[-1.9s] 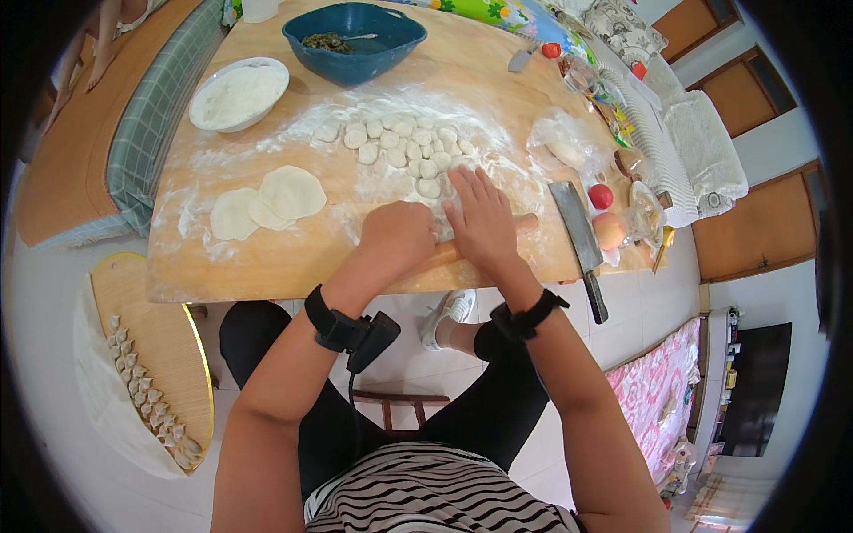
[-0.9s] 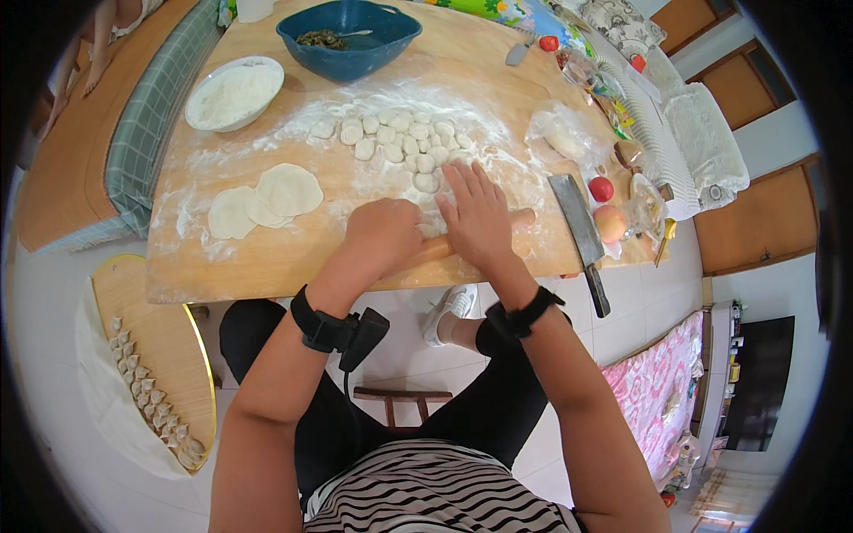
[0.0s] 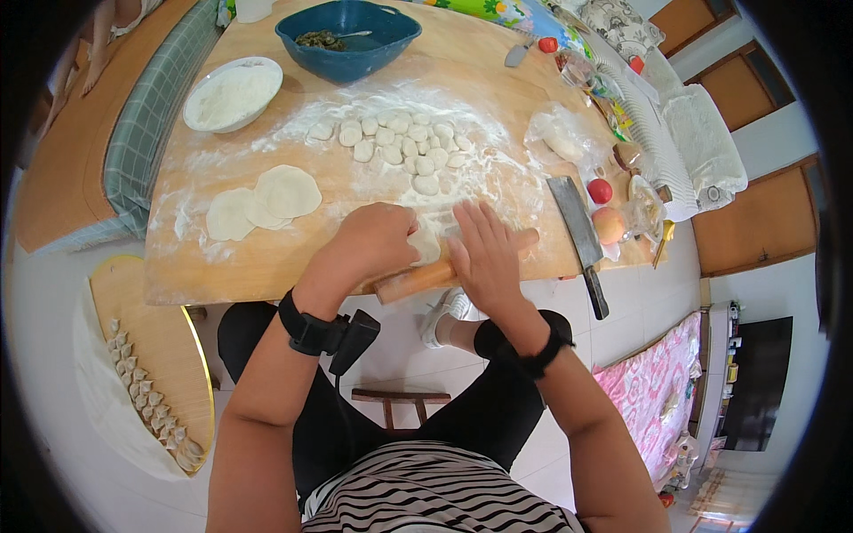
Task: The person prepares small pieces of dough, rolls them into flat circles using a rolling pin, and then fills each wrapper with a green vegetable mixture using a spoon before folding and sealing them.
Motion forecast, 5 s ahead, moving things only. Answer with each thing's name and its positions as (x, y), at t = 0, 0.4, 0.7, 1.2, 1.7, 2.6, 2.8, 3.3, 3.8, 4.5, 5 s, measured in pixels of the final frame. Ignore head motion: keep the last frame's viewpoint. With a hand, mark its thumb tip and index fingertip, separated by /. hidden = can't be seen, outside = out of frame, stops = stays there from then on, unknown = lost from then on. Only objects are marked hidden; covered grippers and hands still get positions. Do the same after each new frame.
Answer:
wooden rolling pin: (457, 266) (461, 273) (449, 241) (447, 244) (447, 247) (449, 246) (450, 264) (444, 263) (445, 262) (455, 273) (472, 245)
dough piece / round wrapper: (424, 245) (419, 240) (422, 223) (421, 223) (419, 226) (422, 226) (410, 244) (406, 245) (406, 244) (402, 233) (277, 161)
left hand: (410, 243)/(403, 239) (412, 233)/(404, 229) (405, 230)/(397, 226) (407, 231)/(397, 228) (403, 231)/(395, 228) (407, 234)/(397, 233) (408, 225)/(397, 224) (403, 226)/(398, 226) (406, 229)/(394, 224) (393, 212)/(391, 212) (328, 169)/(339, 138)
right hand: (451, 244)/(461, 207) (460, 262)/(470, 228) (437, 199)/(447, 166) (438, 208)/(448, 175) (436, 208)/(448, 177) (438, 224)/(451, 188) (442, 243)/(454, 206) (440, 248)/(452, 209) (438, 242)/(449, 205) (450, 272)/(461, 233) (472, 235)/(475, 214)

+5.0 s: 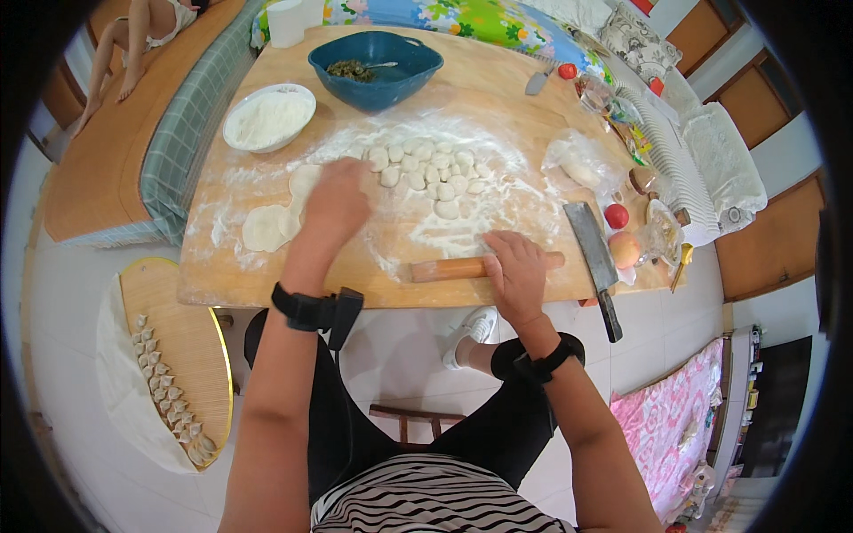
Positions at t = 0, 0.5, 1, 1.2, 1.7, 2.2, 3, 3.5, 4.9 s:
dough piece / round wrapper: (389, 176) (391, 201) (392, 229) (393, 241) hidden hidden (412, 253) (456, 245) (452, 255)
left hand: (355, 192)/(365, 164) (404, 241)/(398, 211) (432, 222)/(421, 192) (395, 217)/(393, 207) (426, 237)/(425, 205) (437, 239)/(424, 197) (403, 249)/(405, 234) (437, 255)/(434, 253) (435, 259)/(427, 259)
right hand: (487, 257)/(491, 238) (490, 254)/(498, 255) (495, 255)/(500, 257) (494, 254)/(499, 255) (495, 256)/(499, 257) (496, 256)/(500, 258) (497, 255)/(500, 256) (478, 230)/(480, 200) (469, 245)/(479, 214)

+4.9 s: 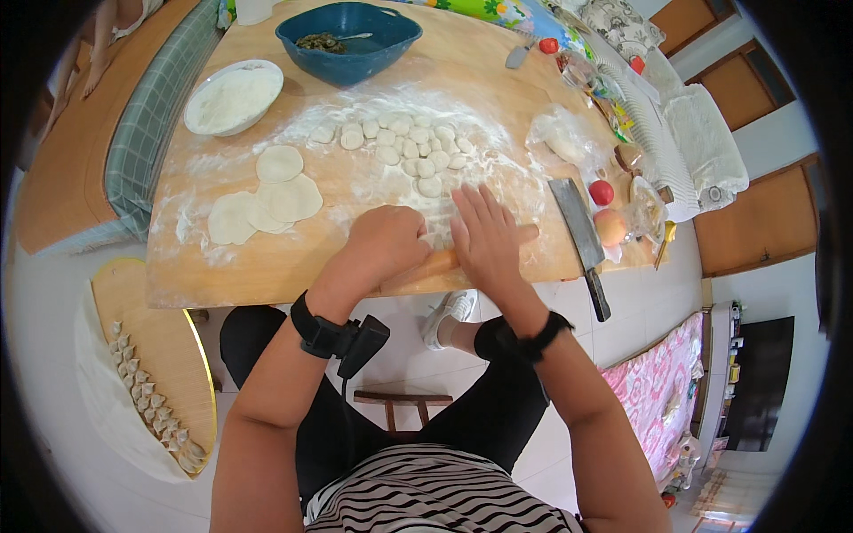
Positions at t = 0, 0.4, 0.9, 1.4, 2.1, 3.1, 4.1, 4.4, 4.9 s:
wooden rolling pin: (460, 257) (460, 272) (458, 269) (454, 264) (449, 248) (445, 251) (442, 258) (447, 259) (469, 270)
dough piece / round wrapper: (437, 237) (425, 250) (426, 249) (428, 242) (421, 228) (418, 230) (410, 240) (422, 238) (395, 233)
left hand: (418, 242)/(409, 241) (416, 236)/(407, 235) (415, 240)/(407, 238) (414, 238)/(405, 234) (405, 232)/(395, 230) (406, 233)/(399, 224) (407, 231)/(398, 224) (411, 238)/(400, 234) (379, 212)/(372, 210)
right hand: (454, 225)/(463, 192) (457, 249)/(464, 216) (454, 242)/(461, 208) (450, 238)/(459, 203) (442, 215)/(451, 181) (440, 222)/(451, 186) (440, 233)/(451, 195) (440, 234)/(449, 195) (470, 261)/(475, 228)

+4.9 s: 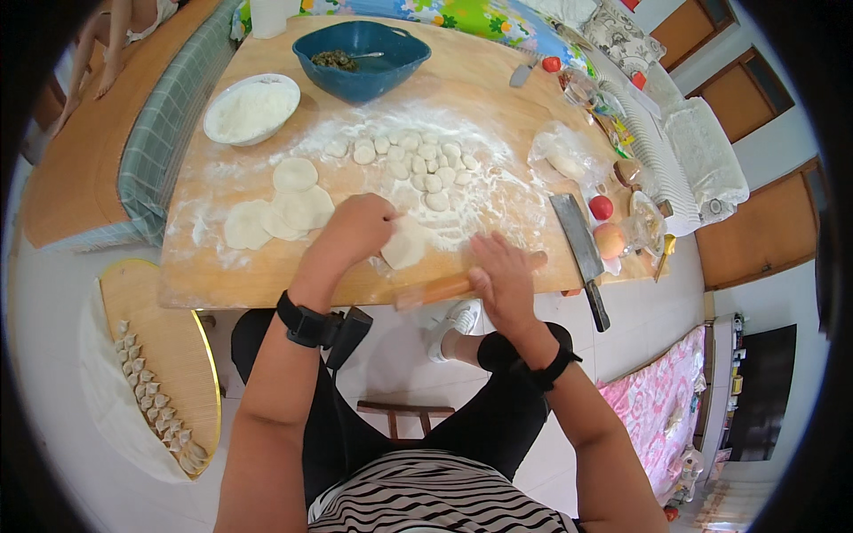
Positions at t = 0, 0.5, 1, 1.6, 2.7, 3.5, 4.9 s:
wooden rolling pin: (472, 281) (481, 265) (480, 265) (490, 266) (491, 269) (477, 275) (468, 274)
dough piece / round wrapper: (403, 244) (365, 226) (326, 208) stops
dough piece / round wrapper: (364, 153) hidden hidden (395, 228) hidden (398, 242) (441, 256)
left hand: (386, 224)/(380, 223) (365, 173)/(369, 148) (424, 237)/(422, 197) (399, 214)/(394, 199) (432, 241)/(418, 196) (392, 240)/(386, 227) (432, 244)/(425, 242)
right hand: (473, 272)/(477, 241) (490, 250)/(490, 228) (492, 249)/(495, 248) (501, 247)/(504, 247) (500, 249)/(502, 250) (486, 255)/(482, 239) (468, 241)/(474, 209)

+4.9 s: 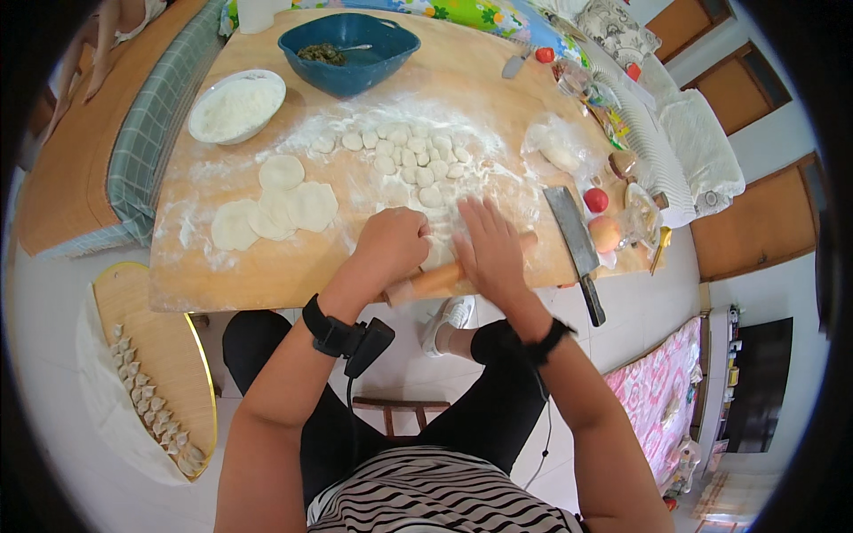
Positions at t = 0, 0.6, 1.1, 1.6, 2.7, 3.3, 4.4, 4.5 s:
wooden rolling pin: (462, 269) (465, 284) (464, 282) (461, 281) (462, 282) (496, 267) (469, 276) (470, 276)
dough piece / round wrapper: (435, 252) (429, 257) (430, 255) (430, 254) (421, 217) hidden (424, 243) (425, 246)
left hand: (425, 239)/(418, 237) (422, 246)/(416, 245) (420, 246)/(415, 246) (424, 246)/(415, 241) (417, 219)/(414, 203) (406, 255)/(410, 212) (409, 226)/(406, 226) (413, 229)/(410, 227)
right hand: (462, 235)/(468, 202) (468, 261)/(476, 228) (464, 261)/(470, 229) (462, 260)/(470, 226) (465, 275)/(474, 239) (509, 253)/(512, 228) (473, 251)/(466, 224) (474, 251)/(466, 224)

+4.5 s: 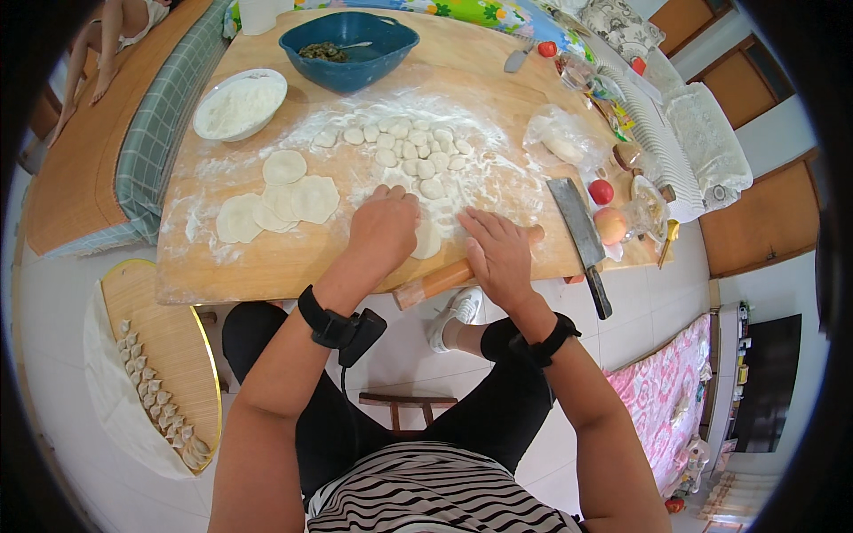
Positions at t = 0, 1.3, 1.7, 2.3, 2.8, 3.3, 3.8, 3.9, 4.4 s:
wooden rolling pin: (471, 268) (470, 274) (457, 259) (464, 274) (461, 276) (460, 270) (488, 252) stops
dough piece / round wrapper: (425, 239) (425, 243) (423, 244) (423, 246) (419, 242) (417, 242) (321, 186) stops
left hand: (413, 221)/(410, 220) (420, 229)/(413, 227) (415, 230)/(404, 227) (414, 230)/(410, 231) (411, 226)/(406, 227) (410, 224)/(403, 223) (416, 214)/(435, 188) (419, 222)/(436, 202) (435, 235)/(423, 181)
right hand: (474, 243)/(466, 215) (466, 252)/(474, 219) (453, 228)/(461, 196) (462, 255)/(470, 222) (461, 262)/(469, 228) (464, 257)/(466, 224) (498, 234)/(494, 221) (499, 234)/(494, 226) (498, 238)/(500, 238)

